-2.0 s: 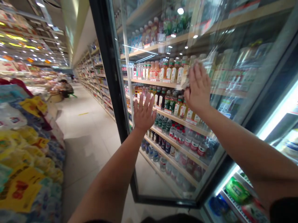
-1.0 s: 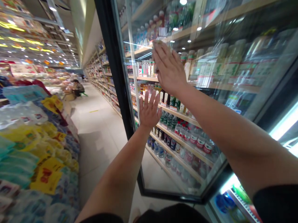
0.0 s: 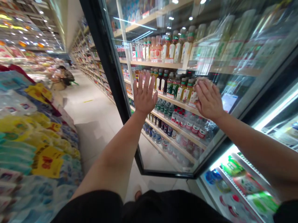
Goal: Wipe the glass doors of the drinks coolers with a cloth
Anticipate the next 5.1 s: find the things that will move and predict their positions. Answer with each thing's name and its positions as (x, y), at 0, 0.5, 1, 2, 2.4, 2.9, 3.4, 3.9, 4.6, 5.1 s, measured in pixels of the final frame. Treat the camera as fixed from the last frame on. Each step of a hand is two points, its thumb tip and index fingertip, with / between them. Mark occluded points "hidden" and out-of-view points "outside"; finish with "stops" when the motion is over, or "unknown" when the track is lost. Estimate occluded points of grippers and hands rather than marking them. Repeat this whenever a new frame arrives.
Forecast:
crumpled off-white cloth: (202, 85) (258, 63) (237, 50) (180, 80) (142, 100) (155, 104) (185, 119) (181, 131) hidden hidden
black-framed glass cooler door: (182, 81) (184, 77) (183, 78) (181, 83) (181, 83) (177, 88) (173, 103) (169, 116) (161, 127) (164, 132)
left hand: (157, 93)/(154, 77) (156, 93)/(153, 78) (156, 93)/(153, 78) (146, 118)/(138, 108) (145, 121)/(135, 113) (147, 120)/(137, 109) (149, 112)/(139, 101) (152, 135)/(147, 127) (154, 139)/(153, 132) (155, 146)/(158, 139)
right hand: (199, 96)/(199, 78) (240, 78)/(263, 53) (219, 73)/(233, 46) (180, 93)/(174, 75) (148, 105)/(136, 95) (161, 113)/(150, 103) (180, 128)/(178, 118) (174, 138)/(176, 131) unknown

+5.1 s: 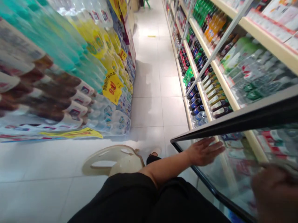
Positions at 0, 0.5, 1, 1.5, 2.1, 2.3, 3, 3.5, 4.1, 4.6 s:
crumpled off-white cloth: hidden outside hidden outside outside outside (283, 175) (288, 176) (294, 176) (293, 193)
black-framed glass cooler door: (249, 158) outside hidden hidden hidden hidden outside outside (295, 167) (289, 173)
left hand: (213, 156)/(223, 151) (259, 156)/(290, 159) outside outside outside outside (221, 131)/(234, 126) unknown

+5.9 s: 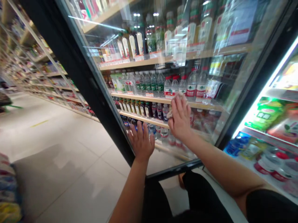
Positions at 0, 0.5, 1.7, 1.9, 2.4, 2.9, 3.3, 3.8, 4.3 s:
crumpled off-white cloth: (177, 104) (171, 105) (182, 81) (173, 94) (178, 102) (196, 98) (191, 74) (152, 107) (140, 82)
left hand: (151, 134)/(144, 125) (151, 132)/(144, 123) (153, 132)/(146, 123) (153, 133)/(147, 124) (152, 133)/(146, 123) (152, 132)/(145, 123) (151, 133)/(145, 124) (162, 123)/(153, 109) (158, 99)/(156, 81)
right hand: (170, 119)/(170, 104) (172, 112)/(170, 96) (176, 100)/(177, 80) (170, 109)/(166, 90) (175, 119)/(173, 105) (190, 113)/(193, 97) (181, 93)/(189, 71) (182, 104)/(181, 85) (188, 109)/(195, 94)

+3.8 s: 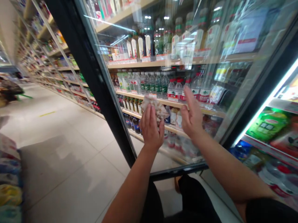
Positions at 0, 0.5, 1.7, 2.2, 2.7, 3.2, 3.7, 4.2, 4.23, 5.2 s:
crumpled off-white cloth: (154, 108) (144, 83) (135, 89) (138, 91) (131, 87) (142, 99) (143, 104) (154, 110) (159, 116) (147, 124)
left hand: (162, 124)/(154, 109) (159, 100)/(159, 83) (147, 107)/(150, 93) (148, 109)/(151, 96) (145, 107)/(147, 91) (150, 114)/(154, 101) (153, 118)/(156, 106) (158, 121)/(164, 110) (160, 124)/(167, 114) (150, 130)/(154, 120)
right hand: (183, 108)/(183, 89) (189, 113)/(196, 98) (191, 113)/(199, 99) (192, 114)/(200, 100) (193, 115)/(200, 100) (192, 114)/(200, 100) (188, 107)/(196, 91) stops

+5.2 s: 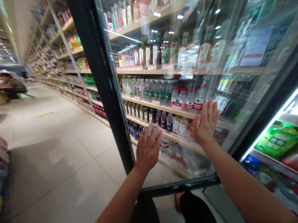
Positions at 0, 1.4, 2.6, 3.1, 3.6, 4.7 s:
crumpled off-white cloth: (153, 132) (171, 119) (189, 98) (199, 83) (211, 81) (207, 51)
black-framed glass cooler door: (179, 93) (183, 90) (184, 89) (186, 88) (186, 88) (189, 86)
left hand: (155, 139)/(160, 129) (171, 132)/(180, 120) (155, 128)/(150, 114) (155, 128)/(149, 114) stops
right hand: (197, 117)/(206, 103) (195, 120)/(205, 105) (182, 106)/(191, 87) (194, 88)/(203, 67) (199, 92)/(215, 70) (196, 74)/(208, 42)

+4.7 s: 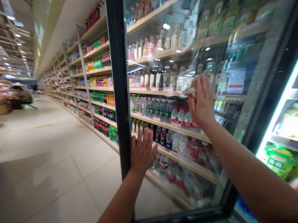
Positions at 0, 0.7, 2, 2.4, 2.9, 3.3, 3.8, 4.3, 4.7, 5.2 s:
crumpled off-white cloth: (197, 85) (211, 116) (189, 121) (183, 119) (190, 121) (204, 123) (230, 122) (221, 117) (214, 112) (178, 118)
black-framed glass cooler door: (186, 108) (186, 111) (184, 110) (182, 111) (183, 112) (183, 111) (184, 111) (182, 112) stops
right hand: (191, 99)/(197, 79) (204, 122)/(214, 107) (182, 134)/(186, 120) (177, 134)/(180, 121) (181, 135)/(189, 121) (196, 135)/(205, 122) (218, 130)/(231, 120) unknown

